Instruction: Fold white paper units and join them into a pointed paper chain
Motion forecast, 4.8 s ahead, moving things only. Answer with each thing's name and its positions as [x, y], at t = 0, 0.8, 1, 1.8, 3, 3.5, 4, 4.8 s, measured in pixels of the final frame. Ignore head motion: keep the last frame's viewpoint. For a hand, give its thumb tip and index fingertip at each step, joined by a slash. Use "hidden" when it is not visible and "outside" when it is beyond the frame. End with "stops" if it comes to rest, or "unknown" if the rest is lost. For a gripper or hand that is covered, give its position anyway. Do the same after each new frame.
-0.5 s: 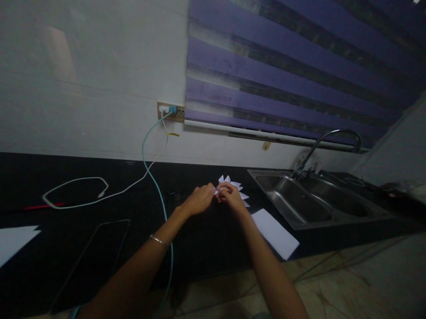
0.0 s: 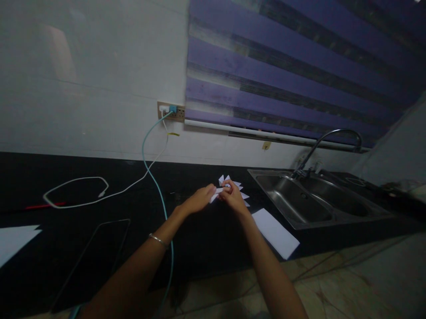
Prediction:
right hand: [221, 193]/[222, 186] [221, 184]/[224, 185] [220, 184]/[219, 185] [227, 182]/[226, 188] [227, 181]/[225, 185] [227, 182]/[225, 186] [226, 182]/[225, 188] [218, 186]/[220, 189]

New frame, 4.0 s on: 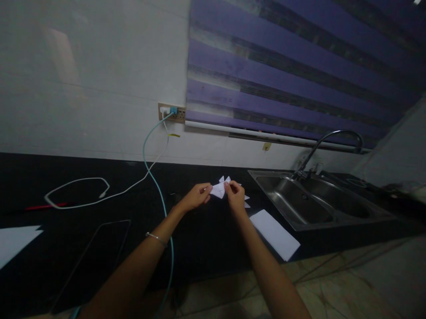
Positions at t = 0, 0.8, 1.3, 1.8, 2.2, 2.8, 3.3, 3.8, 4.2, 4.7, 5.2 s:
small folded white paper unit: [218, 191] [216, 188] [215, 190] [214, 191] [214, 194] [212, 195] [213, 192] [213, 191] [210, 187] [212, 186] [212, 192]
left hand: [214, 187]/[209, 197] [217, 190]/[215, 197] [216, 194]/[217, 187] [215, 194]/[217, 187] [214, 192]/[216, 186] [213, 192]/[217, 190] [211, 192]/[215, 186] [216, 191]/[212, 179] [213, 189]/[210, 183] [214, 185]/[215, 192] [216, 191]/[215, 196]
right hand: [226, 183]/[225, 189] [218, 187]/[220, 190] [216, 195]/[217, 188] [214, 195]/[215, 188] [218, 195]/[217, 186] [218, 193]/[216, 188] [221, 192]/[216, 184] [220, 192]/[218, 184] [217, 190]/[217, 189] stops

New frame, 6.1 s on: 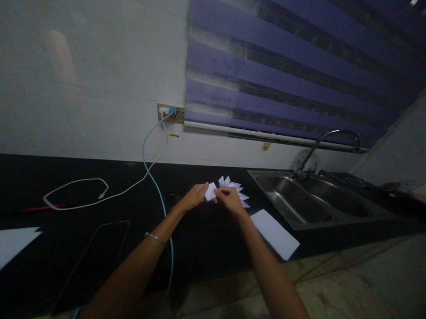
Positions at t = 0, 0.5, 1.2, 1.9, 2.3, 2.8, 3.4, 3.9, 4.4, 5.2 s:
left hand: [210, 184]/[210, 196] [215, 193]/[212, 203] [215, 197]/[210, 206] [213, 189]/[212, 199] [212, 186]/[213, 196] [213, 187]/[210, 186] [210, 187]/[213, 188] [208, 191]/[209, 187] [210, 189]/[209, 187] [210, 187]/[207, 188]
right hand: [216, 190]/[214, 198] [217, 189]/[215, 193] [216, 190]/[215, 188] [215, 190]/[220, 180] [210, 201]/[212, 192] [210, 198]/[212, 193] [213, 196]/[213, 193] [219, 189]/[214, 189] [217, 190]/[216, 188] [221, 186]/[219, 188]

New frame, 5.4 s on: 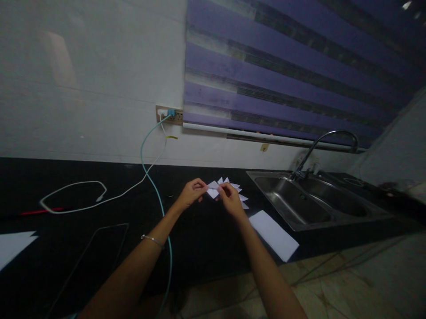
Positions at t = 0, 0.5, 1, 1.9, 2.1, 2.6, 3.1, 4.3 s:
left hand: [209, 188]/[206, 188] [211, 189]/[206, 191] [212, 191]/[205, 186] [211, 188]/[212, 183] [212, 187]/[212, 188] [214, 195]/[213, 190] stops

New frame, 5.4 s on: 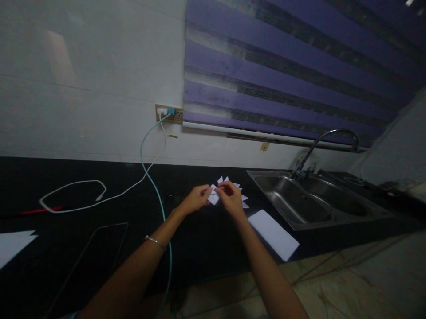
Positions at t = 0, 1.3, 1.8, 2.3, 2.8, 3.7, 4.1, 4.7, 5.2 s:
small folded white paper unit: [214, 195] [212, 194] [210, 191] [208, 195] [209, 194] [214, 193] [213, 186] stops
left hand: [214, 190]/[212, 197] [214, 191]/[214, 197] [211, 188]/[211, 193] [212, 189]/[209, 194] [213, 189]/[211, 194] [214, 195]/[215, 193] [211, 187]/[211, 185] [213, 189]/[213, 185] [213, 188]/[212, 189]
right hand: [217, 189]/[219, 187] [215, 190]/[212, 194] [214, 193]/[213, 189] [214, 192]/[212, 195] [217, 190]/[215, 195] [217, 194]/[214, 191] [219, 189]/[216, 185] [219, 189]/[215, 184] [218, 191]/[215, 189]

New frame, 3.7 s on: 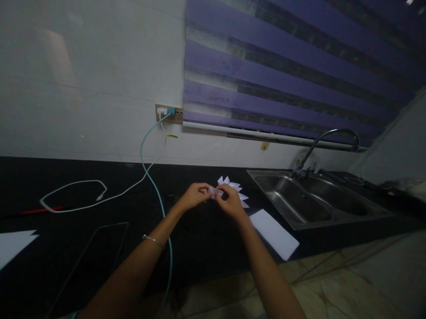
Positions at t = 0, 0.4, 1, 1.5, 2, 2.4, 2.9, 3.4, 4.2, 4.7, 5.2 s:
small folded white paper unit: [214, 192] [213, 185] [215, 185] [216, 185] [216, 187] [215, 187] [214, 184] [215, 185] [214, 184] stops
left hand: [214, 195]/[215, 193] [211, 187]/[211, 185] [213, 189]/[213, 185] [213, 188]/[213, 189] [212, 185]/[212, 189] [212, 186]/[210, 192] [211, 186]/[211, 187] [211, 185]/[211, 188] [210, 186]/[211, 189] [211, 185]/[209, 179] [212, 185]/[212, 194]
right hand: [217, 194]/[214, 191] [219, 188]/[216, 184] [219, 188]/[215, 183] [218, 190]/[215, 188] [217, 192]/[215, 188] [218, 191]/[215, 194] [219, 191]/[218, 189] [221, 189]/[219, 187] [223, 190]/[220, 190] [221, 188]/[221, 186] [219, 190]/[222, 183]

